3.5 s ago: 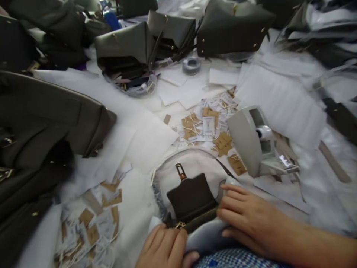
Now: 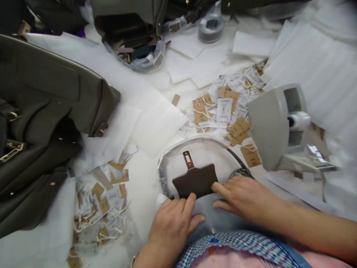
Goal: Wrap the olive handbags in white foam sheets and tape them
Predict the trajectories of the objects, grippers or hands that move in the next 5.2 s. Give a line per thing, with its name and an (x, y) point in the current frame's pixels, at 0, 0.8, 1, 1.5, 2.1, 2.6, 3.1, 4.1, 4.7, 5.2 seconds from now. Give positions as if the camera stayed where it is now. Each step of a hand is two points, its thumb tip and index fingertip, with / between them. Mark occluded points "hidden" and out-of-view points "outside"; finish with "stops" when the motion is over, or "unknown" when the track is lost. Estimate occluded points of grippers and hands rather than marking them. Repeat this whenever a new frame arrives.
olive handbag with gold clasp: (198, 197) (200, 202) (202, 205) (207, 218) (208, 232) (205, 220) (206, 222) (202, 198) (200, 193) (200, 196)
large white foam sheet: (208, 214) (228, 234) (230, 240) (224, 247) (226, 254) (223, 247) (224, 256) (211, 232) (208, 220) (209, 221)
left hand: (204, 216)/(195, 195) outside/(224, 230) outside/(225, 229) outside/(230, 239) outside/(221, 239) outside/(218, 243) outside/(218, 258) (198, 243)/(199, 225) (200, 217)/(191, 197) (200, 227)/(194, 210)
right hand: (215, 204)/(220, 195) (214, 203)/(216, 190) (215, 203)/(216, 189) (234, 242)/(223, 218) (226, 238)/(215, 217) (210, 219)/(205, 207) (213, 229)/(198, 206) (218, 226)/(206, 207) (220, 207)/(217, 192) (222, 210)/(221, 200)

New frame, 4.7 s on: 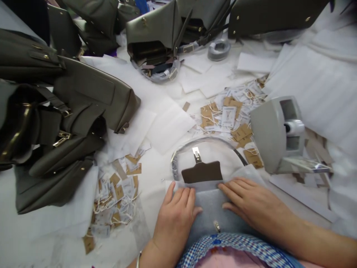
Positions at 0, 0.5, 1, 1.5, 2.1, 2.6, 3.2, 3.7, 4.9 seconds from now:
olive handbag with gold clasp: (204, 188) (205, 191) (205, 196) (205, 194) (205, 192) (207, 198) (212, 211) (218, 235) (216, 229)
large white foam sheet: (211, 211) (211, 213) (213, 214) (214, 210) (219, 211) (233, 235) (238, 244) (236, 253) (193, 245)
left hand: (204, 208)/(196, 190) (203, 218)/(198, 202) (207, 216)/(196, 211) (200, 204)/(193, 207) (205, 208)/(210, 200) (223, 261)/(220, 221) (225, 264)/(225, 232) (225, 266)/(219, 232) outside/(234, 267)
right hand: (222, 201)/(220, 189) (224, 204)/(224, 196) (223, 196)/(230, 199) (221, 193)/(229, 194) (220, 192)/(228, 195) (219, 194)/(228, 191) (204, 173)/(202, 156) (236, 255)/(219, 251) (216, 234)/(216, 232)

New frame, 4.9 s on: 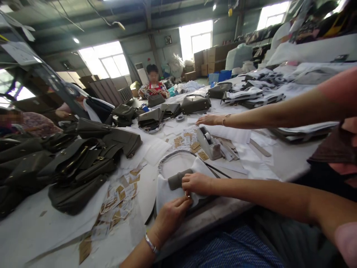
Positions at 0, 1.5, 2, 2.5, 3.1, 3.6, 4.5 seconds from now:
large white foam sheet: (170, 195) hidden hidden (193, 186) (195, 190) (162, 187) (162, 187)
small rectangular white foam pad: (164, 122) (164, 122) (165, 129) (161, 157) (163, 180) (178, 196) (179, 197)
right hand: (185, 192)/(186, 192) (173, 137)/(172, 134) (168, 132)/(167, 132) (162, 152)/(155, 152) (181, 183)/(169, 176) (191, 197)/(176, 185) (185, 204)/(174, 185)

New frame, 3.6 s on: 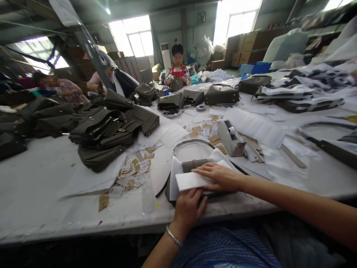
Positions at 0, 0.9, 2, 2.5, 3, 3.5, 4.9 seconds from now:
small rectangular white foam pad: (198, 179) (200, 179) (205, 181) stops
left hand: (205, 198)/(205, 187) (205, 198)/(206, 190) (203, 184)/(200, 168) (211, 193)/(212, 177) (211, 193)/(212, 176) stops
right hand: (206, 185)/(192, 170) (199, 190)/(190, 170) (201, 190)/(194, 173) (307, 184)/(297, 178) (333, 202)/(320, 199) (292, 225)/(291, 232) (229, 201)/(221, 194)

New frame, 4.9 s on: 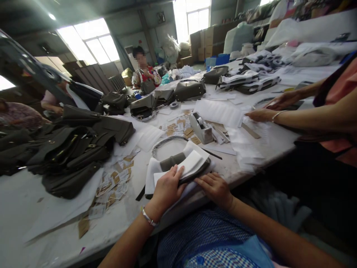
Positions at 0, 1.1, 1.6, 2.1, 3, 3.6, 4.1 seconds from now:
left hand: (184, 183)/(183, 167) (175, 183)/(186, 168) unknown
right hand: (201, 184)/(194, 181) (203, 170)/(192, 166) (200, 169)/(194, 166) (212, 168)/(208, 155) (200, 166)/(202, 162) (245, 144)/(243, 139) (247, 141)/(243, 142)

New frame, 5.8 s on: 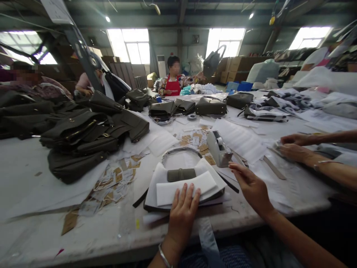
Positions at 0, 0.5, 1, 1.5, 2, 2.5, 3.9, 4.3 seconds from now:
olive handbag with gold clasp: (182, 181) (178, 188) (178, 188) (176, 185) (174, 183) (173, 180) stops
small rectangular white foam pad: (186, 190) (182, 199) (182, 197) (178, 195) (174, 193) stops
thin white foam strip: (208, 240) (208, 240) (209, 240) (195, 146) (197, 181) (198, 184) (196, 186) (195, 180)
left hand: (193, 202)/(200, 190) (192, 214)/(197, 200) (192, 213)/(197, 200) (186, 210)/(193, 198) (184, 206)/(190, 194) (183, 200)/(191, 187) (199, 202)/(196, 189) (200, 203)/(198, 190)

